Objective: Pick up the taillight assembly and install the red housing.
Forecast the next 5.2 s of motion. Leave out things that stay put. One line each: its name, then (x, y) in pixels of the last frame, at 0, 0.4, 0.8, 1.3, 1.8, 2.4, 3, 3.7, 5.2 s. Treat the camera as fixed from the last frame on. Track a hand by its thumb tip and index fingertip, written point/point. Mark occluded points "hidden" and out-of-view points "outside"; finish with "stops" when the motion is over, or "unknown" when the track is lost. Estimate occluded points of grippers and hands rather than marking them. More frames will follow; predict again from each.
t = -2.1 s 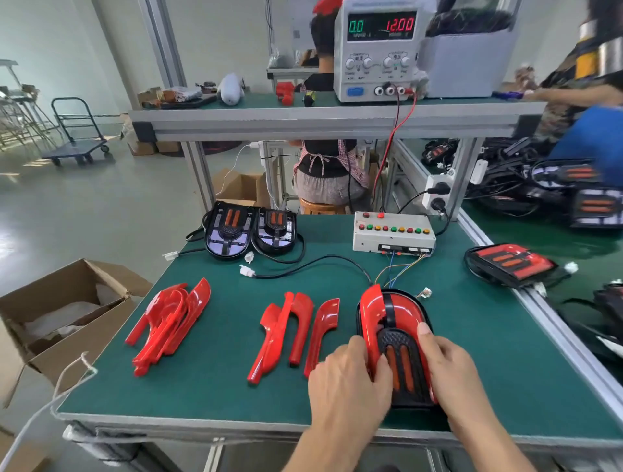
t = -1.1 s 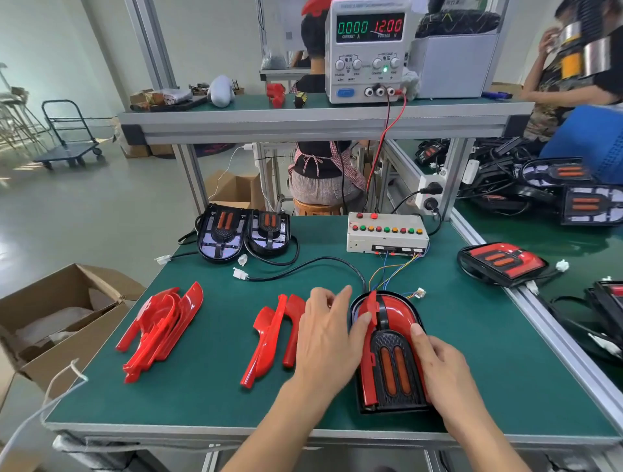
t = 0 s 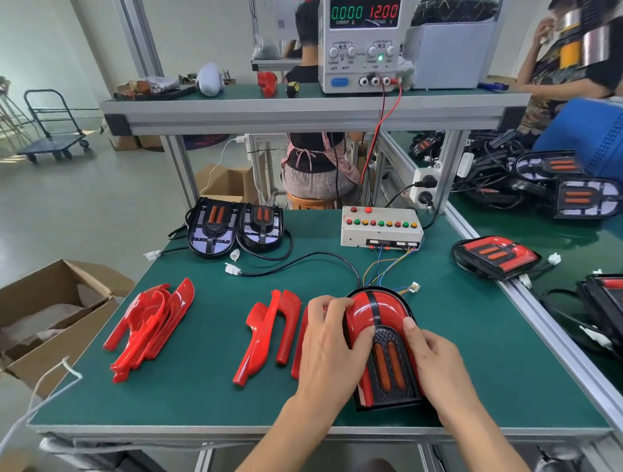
black taillight assembly with red covers and cable: (384, 348) (389, 349) (383, 308) (380, 307) (382, 308) (379, 311) (376, 311) (377, 310) (440, 350)
curved red plastic housing: (360, 326) (365, 349) (360, 319) (358, 321) (357, 316) (353, 318) (349, 318) (350, 319) (414, 353)
left hand: (372, 328)/(356, 303) (379, 324)/(363, 322) (365, 288)/(352, 293) (365, 302)/(349, 298) (341, 284)/(351, 294) (331, 274)/(350, 288) (331, 268)/(351, 280) (339, 271)/(349, 278) (375, 319)/(376, 345)
right hand: (410, 317)/(394, 350) (412, 315)/(393, 338) (413, 356)/(408, 361) (372, 353)/(368, 360) (374, 357)/(367, 363) (368, 361)/(366, 365) (365, 364)/(365, 367) (365, 358)/(366, 365) (431, 410)/(426, 440)

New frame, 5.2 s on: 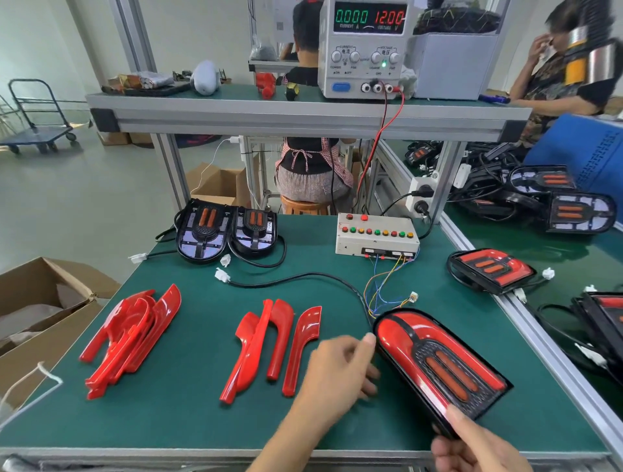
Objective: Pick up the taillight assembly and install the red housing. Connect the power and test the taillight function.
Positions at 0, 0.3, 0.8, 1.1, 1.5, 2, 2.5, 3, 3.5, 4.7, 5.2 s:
curved red plastic housing: (411, 370) (413, 381) (399, 381) stops
white test connector with coloured wires: (413, 297) (413, 297) (413, 297) (413, 297) (413, 297) (413, 297) (416, 294) (395, 225) (409, 250) (412, 270) (414, 277)
left hand: (372, 335)/(373, 362) (246, 274)/(243, 282) (223, 285)/(215, 292) (256, 244)/(247, 240) (389, 274)/(394, 276) (404, 259)/(405, 270) (418, 297)/(401, 291) (391, 232)/(396, 233) (402, 250)/(410, 253) (404, 274)/(406, 266) (409, 279)/(408, 272)
right hand: (431, 436)/(424, 467) (437, 445)/(434, 460) outside (414, 412)/(411, 423) (380, 291)/(373, 253) (492, 277)/(472, 268) (495, 279)/(459, 278) (431, 270)/(426, 274) (420, 263)/(416, 245) (416, 283)/(413, 275) (419, 288)/(415, 282)

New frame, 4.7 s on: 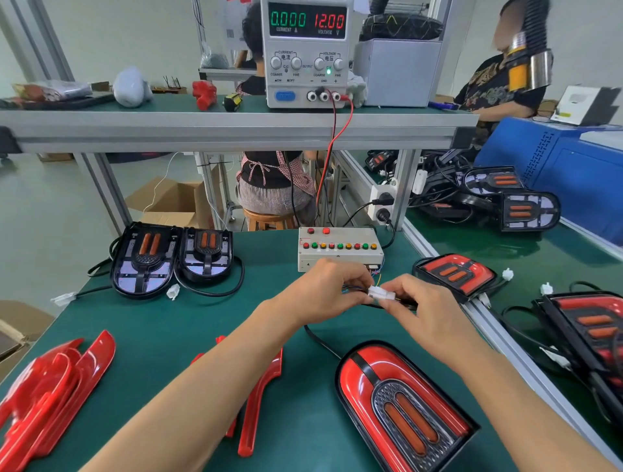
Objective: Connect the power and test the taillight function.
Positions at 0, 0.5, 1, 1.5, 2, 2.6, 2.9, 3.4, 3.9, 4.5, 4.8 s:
black taillight assembly with red covers and cable: (403, 408) (403, 408) (403, 408) (403, 408) (404, 402) (393, 343) (387, 348) stops
curved red plastic housing: (371, 418) (371, 418) (371, 418) (371, 418) (370, 413) (365, 342) (359, 348) stops
white test connector with coloured wires: (375, 292) (378, 300) (377, 301) (363, 299) (372, 301) hidden hidden hidden hidden hidden hidden
left hand: (367, 295)/(369, 287) (373, 301)/(372, 293) (374, 302)/(370, 294) (358, 301)/(359, 292) (362, 296)/(368, 292) (347, 315)/(350, 321) (308, 259)/(310, 243) (308, 270)/(313, 243) (305, 274)/(314, 242) (310, 273)/(321, 242) (310, 272)/(321, 242)
right hand: (382, 304)/(377, 297) (384, 310)/(380, 304) (383, 310)/(380, 305) (407, 317)/(403, 313) (409, 355)/(396, 379) (422, 321)/(397, 328) (413, 325)/(393, 342) (419, 327)/(396, 341) (420, 328)/(397, 339) (418, 327)/(397, 347) (418, 329)/(397, 345)

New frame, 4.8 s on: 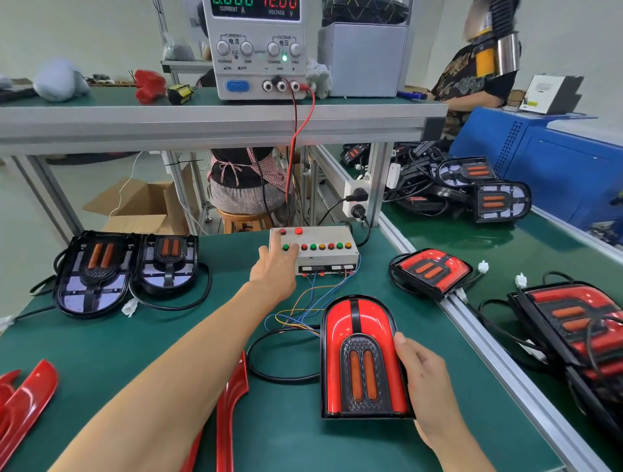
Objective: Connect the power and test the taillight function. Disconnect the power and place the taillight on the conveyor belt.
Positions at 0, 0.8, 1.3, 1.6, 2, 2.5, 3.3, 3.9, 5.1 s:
black taillight assembly with red covers and cable: (364, 359) (364, 359) (363, 359) (363, 359) (364, 359) (369, 360) (398, 406) (384, 403) (384, 403)
curved red plastic housing: (334, 358) (334, 358) (334, 358) (334, 357) (334, 357) (338, 359) (364, 411) (349, 409) (349, 409)
white test connector with coloured wires: hidden hidden hidden hidden hidden hidden (349, 308) (346, 312) (295, 297)
left hand: (282, 277)/(292, 244) (319, 269)/(333, 238) (317, 265)/(335, 241) (317, 267)/(336, 239) (319, 269)/(337, 243) (308, 315)/(312, 319) (341, 304)/(340, 303) (347, 317)/(344, 314) (290, 300)/(291, 290)
right hand: (394, 334)/(372, 352) (393, 333)/(371, 348) (395, 334)/(376, 356) (395, 334)/(375, 354) (396, 333)/(377, 358) (400, 337)/(376, 348) (425, 366)/(397, 393) (361, 334)/(364, 301) (425, 367)/(418, 361)

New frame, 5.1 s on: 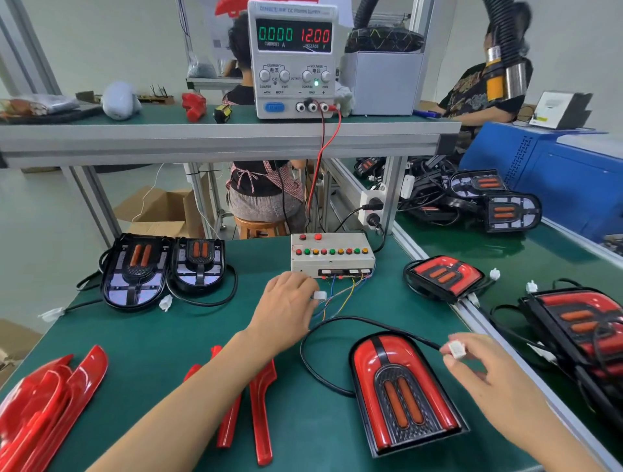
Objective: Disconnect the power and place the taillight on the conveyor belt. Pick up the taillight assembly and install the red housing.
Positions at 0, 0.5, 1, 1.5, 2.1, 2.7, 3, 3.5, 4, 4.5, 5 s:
black taillight assembly with red covers and cable: (403, 391) (403, 391) (393, 394) outside (607, 303) (619, 310) outside hidden hidden hidden hidden
curved red plastic housing: (371, 396) (371, 396) (363, 395) outside hidden hidden hidden hidden hidden hidden hidden
white test connector with coloured wires: (319, 295) (326, 313) (319, 321) (325, 328) (330, 328) (328, 330) (334, 325) (349, 338) stops
black taillight assembly with exposed white board: (197, 264) (197, 264) (197, 264) (197, 264) (197, 264) (197, 264) (197, 264) (197, 264) (200, 262) (226, 257) (240, 258)
left hand: (315, 297)/(314, 289) (319, 312)/(323, 301) (312, 321)/(317, 311) (312, 335)/(318, 329) (316, 335)/(321, 328) (322, 327)/(327, 320) (322, 331)/(335, 304) (183, 283)/(185, 291) (186, 275)/(186, 295) (211, 274)/(229, 276) (228, 292)/(259, 296)
right hand: (441, 358)/(434, 354) (462, 382)/(448, 407) (410, 390)/(410, 416) outside outside outside (475, 315)/(466, 312) (358, 344)/(352, 349) (353, 344)/(347, 349) (352, 342)/(347, 352) (325, 331)/(316, 317)

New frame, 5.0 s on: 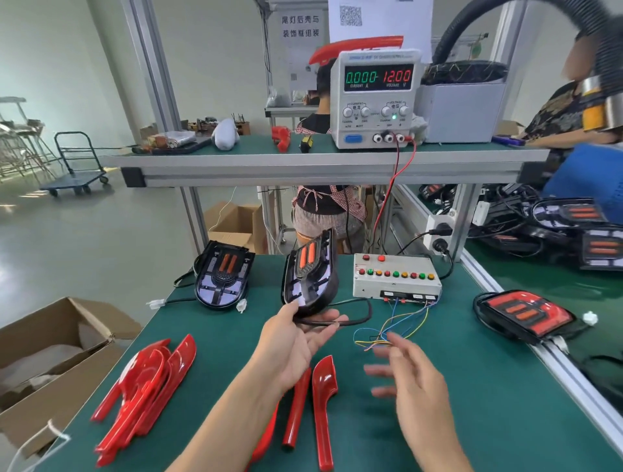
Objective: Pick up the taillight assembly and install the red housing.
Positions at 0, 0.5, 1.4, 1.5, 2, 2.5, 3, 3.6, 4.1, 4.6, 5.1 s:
black taillight assembly with exposed white board: (311, 272) (317, 281) (413, 393) (430, 416) outside (438, 426) (436, 431) (431, 436) (430, 447) stops
curved red plastic housing: (322, 404) (322, 404) (322, 404) (322, 404) (322, 404) (322, 404) (329, 409) (338, 404) (421, 391) (420, 382) (443, 400)
left hand: (301, 302)/(327, 309) (295, 321)/(329, 330) (372, 426)/(390, 409) (370, 423)/(380, 437) (409, 428)/(387, 450) (321, 371)/(354, 383) (335, 373)/(320, 364) (352, 367)/(332, 356) (411, 346)/(402, 314) (405, 345)/(392, 321) (392, 353)/(392, 361)
right hand: (390, 351)/(382, 336) (390, 265)/(374, 275) (451, 394)/(420, 392) (492, 373)/(434, 406) outside/(457, 463) (467, 414)/(408, 396) (466, 426)/(440, 434) (466, 434)/outside (449, 421)/(431, 433) (435, 435)/(434, 441) (456, 425)/(481, 441)

